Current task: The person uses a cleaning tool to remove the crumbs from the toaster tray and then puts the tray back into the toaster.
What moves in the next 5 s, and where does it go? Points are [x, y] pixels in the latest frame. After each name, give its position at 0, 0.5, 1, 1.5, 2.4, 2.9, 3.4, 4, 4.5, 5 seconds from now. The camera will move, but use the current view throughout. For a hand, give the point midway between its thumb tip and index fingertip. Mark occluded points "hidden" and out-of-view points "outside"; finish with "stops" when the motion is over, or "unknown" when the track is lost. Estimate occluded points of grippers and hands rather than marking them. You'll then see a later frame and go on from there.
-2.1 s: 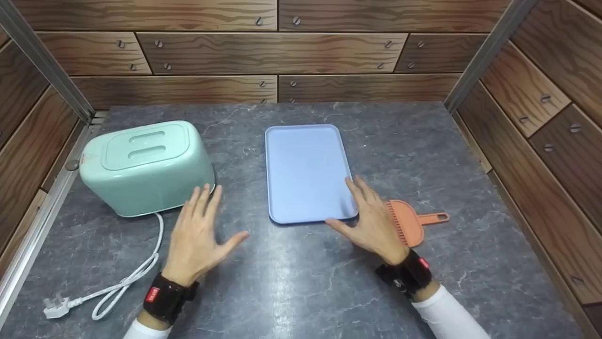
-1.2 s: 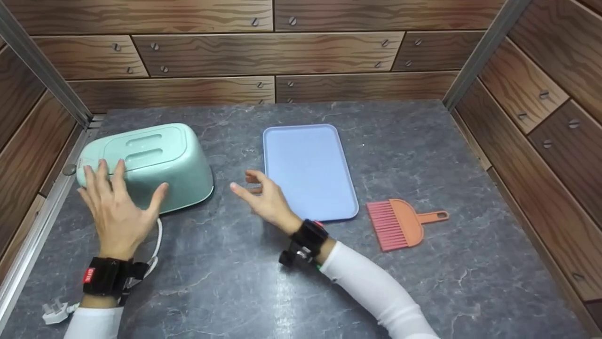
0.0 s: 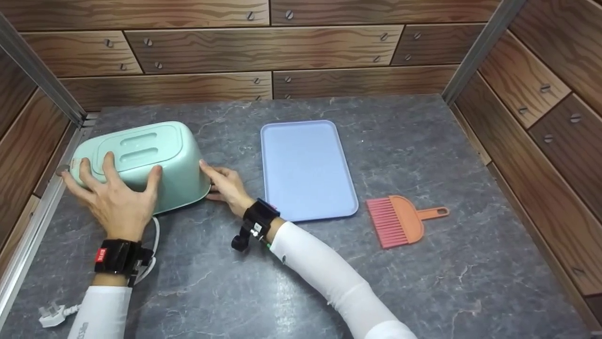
mint green toaster: [143, 166] [141, 165] [142, 167] [140, 169] [135, 168] [133, 170] [130, 169] stops
left hand: [149, 165] [148, 164] [145, 164] [140, 166] [124, 160] [122, 159] [161, 159] [183, 160] stops
right hand: [215, 172] [215, 174] [214, 180] [209, 189] [196, 200] [204, 201] [214, 199] [209, 192] stops

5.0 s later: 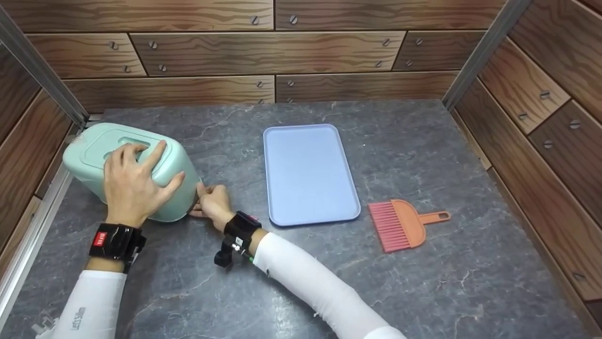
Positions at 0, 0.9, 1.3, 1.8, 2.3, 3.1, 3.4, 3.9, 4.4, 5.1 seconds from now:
metal crumb tray: hidden hidden [194, 206] [194, 205] [197, 206] [204, 204] [207, 204] [211, 206] [215, 206] [220, 210]
right hand: [210, 193] [210, 194] [211, 195] [212, 198] [218, 199] [234, 203] [238, 204] [247, 206] [254, 207] [263, 213]

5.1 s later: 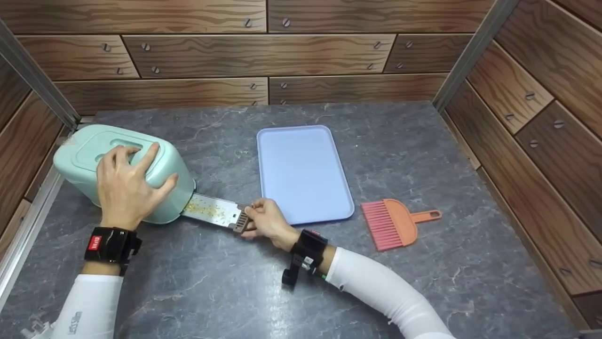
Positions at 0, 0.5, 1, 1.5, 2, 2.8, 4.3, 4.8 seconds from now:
metal crumb tray: [214, 211] [226, 207] [246, 200] [258, 202] [272, 199] [293, 194] stops
left hand: [180, 165] [179, 165] [180, 165] [180, 165] [179, 166] [209, 181] [295, 212] [301, 209]
right hand: [257, 213] [271, 211] [289, 206] [302, 209] [317, 208] [335, 205] [333, 206] [332, 208]

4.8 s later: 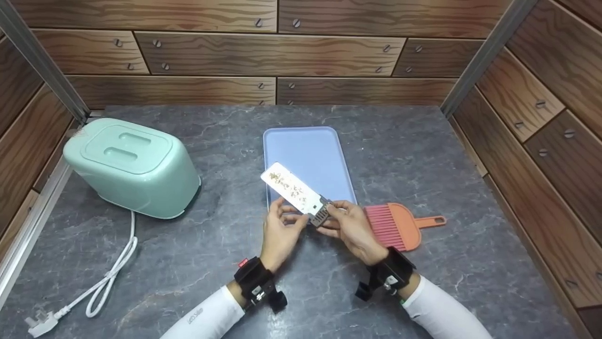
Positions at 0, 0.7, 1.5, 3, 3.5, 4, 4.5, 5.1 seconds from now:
metal crumb tray: [295, 192] [292, 190] [295, 192] [309, 190] [307, 187] [303, 189] stops
right hand: [336, 210] [331, 209] [326, 199] [325, 206] [330, 205] [364, 197] [402, 204] [420, 225]

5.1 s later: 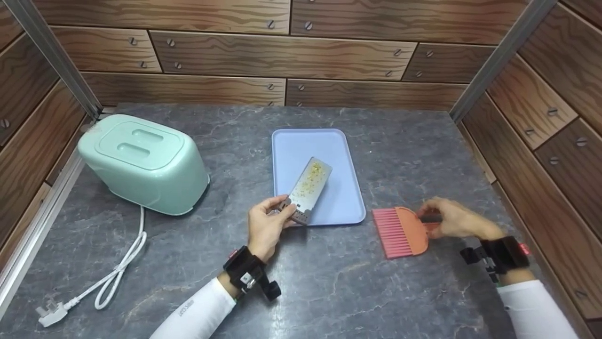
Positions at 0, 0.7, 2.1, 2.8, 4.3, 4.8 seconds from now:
metal crumb tray: [309, 189] [309, 190] [306, 189] [303, 187] [297, 206] [297, 202]
orange hand brush with pink bristles: [406, 232] [405, 229] [411, 222] [388, 194] [319, 183] [324, 181]
right hand: [426, 230] [429, 233] [428, 219] [406, 195] [343, 182] [348, 181]

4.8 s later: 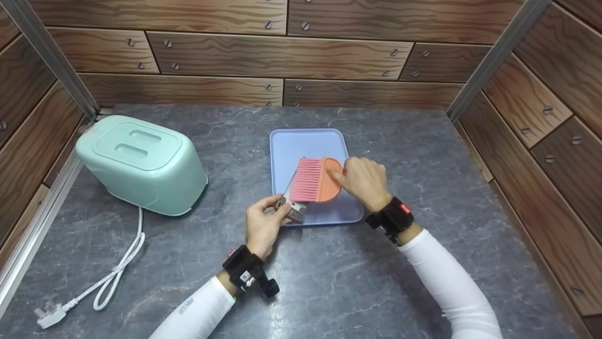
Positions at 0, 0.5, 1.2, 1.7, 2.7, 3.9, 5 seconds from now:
metal crumb tray: [295, 202] [296, 190] stops
orange hand brush with pink bristles: [321, 180] [327, 178] [336, 177] [344, 175] [327, 152] [330, 161] [340, 169]
right hand: [346, 180] [352, 179] [360, 177] [369, 176] [354, 155] [355, 160] [365, 167]

